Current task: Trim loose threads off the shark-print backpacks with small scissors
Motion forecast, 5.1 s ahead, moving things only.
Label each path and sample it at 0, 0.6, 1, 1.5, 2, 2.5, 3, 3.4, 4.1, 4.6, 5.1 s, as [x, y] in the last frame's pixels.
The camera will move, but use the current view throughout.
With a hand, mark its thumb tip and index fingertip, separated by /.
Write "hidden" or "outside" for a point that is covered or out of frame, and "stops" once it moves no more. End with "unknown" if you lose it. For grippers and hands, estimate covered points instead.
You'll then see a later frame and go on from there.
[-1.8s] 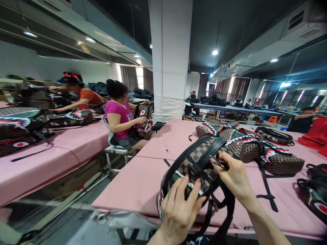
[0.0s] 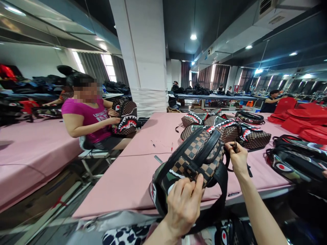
checkered shark-print backpack: [192, 170] [184, 169] [183, 159] [182, 160] [183, 160] [174, 160] [173, 156] [175, 156] [181, 156] [177, 157] [184, 165]
small black thread scissors: [236, 147] [222, 156] [215, 153] [215, 137] [190, 145] [180, 127] [176, 119] [177, 118] [206, 154] [202, 151] [198, 164]
left hand: [199, 189]/[202, 177] [163, 175]/[173, 165] [197, 161]/[195, 151] [188, 160]/[191, 151] unknown
right hand: [226, 145]/[226, 146] [212, 151]/[211, 156] [213, 150]/[208, 149] [207, 134]/[203, 133] [186, 139]/[181, 139] [177, 135]/[172, 136] [170, 124]/[177, 129] [173, 122]/[179, 127] [195, 156]/[194, 159] [193, 153]/[193, 156] unknown

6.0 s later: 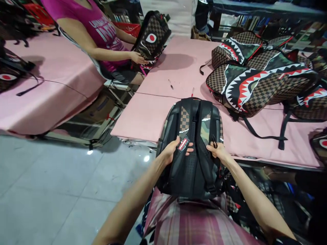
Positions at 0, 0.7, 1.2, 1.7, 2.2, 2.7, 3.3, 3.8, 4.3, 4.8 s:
checkered shark-print backpack: [192, 148] [190, 153] [191, 155] [192, 158] [191, 157] [192, 156] [192, 157] stops
small black thread scissors: [215, 144] [192, 141] [188, 148] [186, 167] [191, 158] [178, 190] [191, 160] [193, 159] [256, 176] [223, 173]
right hand: [206, 145]/[213, 148] [191, 141]/[190, 139] [193, 148]/[189, 145] [189, 172]/[180, 171] [190, 159]/[189, 153] [183, 184]/[172, 184] [193, 163]/[193, 159] [191, 162]/[189, 159] [247, 170]/[242, 167] [216, 171]/[215, 164]

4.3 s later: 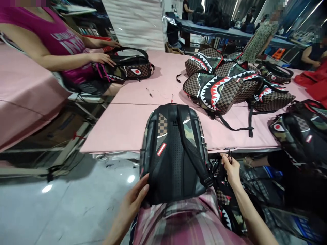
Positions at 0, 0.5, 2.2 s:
checkered shark-print backpack: [174, 155] [173, 156] [175, 128]
small black thread scissors: [230, 158] [205, 162] [211, 117]
left hand: [148, 184]/[150, 175] [149, 186]/[149, 180] [190, 92]/[183, 96]
right hand: [222, 154]/[219, 154] [198, 163]/[197, 157] [211, 117]/[205, 126]

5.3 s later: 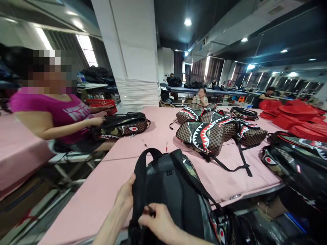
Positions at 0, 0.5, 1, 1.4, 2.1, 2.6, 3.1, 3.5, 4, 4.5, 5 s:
checkered shark-print backpack: [171, 201] [174, 206] [180, 215] [172, 225] [174, 229] [173, 220] [178, 214] [179, 222] [177, 184] [177, 190] [183, 240]
small black thread scissors: [151, 212] [155, 211] outside [173, 214] [155, 238] [178, 196] [183, 164] [179, 177] [181, 185] [184, 193] [187, 202]
right hand: [142, 222]/[143, 222] [139, 229]/[149, 223] outside [157, 224]/[158, 228] [147, 240]/[146, 241] [171, 195]/[170, 198] [182, 166]/[184, 169] [179, 181]/[178, 179] [180, 186]/[181, 181] [183, 195]/[182, 193] [192, 199]/[184, 200]

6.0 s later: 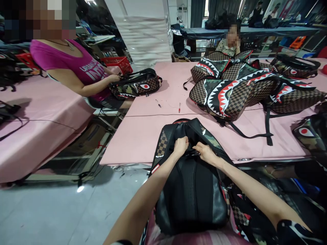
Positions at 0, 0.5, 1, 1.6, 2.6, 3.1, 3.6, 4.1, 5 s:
checkered shark-print backpack: [189, 177] [188, 175] [189, 175] [185, 180] [177, 176] [179, 177] [182, 178] [179, 178] [176, 166]
small black thread scissors: [195, 152] [193, 143] [191, 135] [194, 152] [183, 155] [189, 143] hidden hidden [205, 160]
left hand: [187, 142]/[188, 143] [183, 143]/[182, 137] [178, 135]/[181, 133] [177, 164]/[180, 165] [174, 171]/[177, 174] [179, 159]/[178, 153] [176, 152]/[175, 153] unknown
right hand: [197, 150]/[192, 148] [192, 139]/[190, 139] [191, 136]/[189, 135] [199, 152]/[195, 149] [181, 156]/[179, 153] [185, 146]/[184, 143] [184, 154]/[185, 153] [183, 153]/[183, 153] [198, 159]/[197, 159]

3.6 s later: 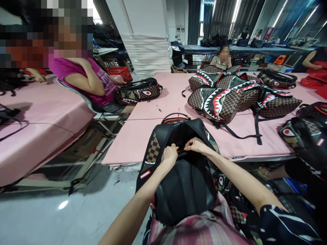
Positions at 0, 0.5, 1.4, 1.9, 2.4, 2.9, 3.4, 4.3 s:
checkered shark-print backpack: [183, 170] [181, 170] [177, 162] [179, 164] [183, 153] [187, 137] [188, 140] [191, 149]
small black thread scissors: hidden hidden [203, 155] [223, 159] [232, 159] [197, 162] [191, 170] [201, 181]
right hand: [185, 149]/[186, 149] [183, 148]/[184, 149] [197, 154]/[196, 155] [216, 159]/[212, 163] [223, 157]/[218, 164] [197, 163]/[197, 153] [190, 164]/[190, 167] [203, 174]/[200, 175]

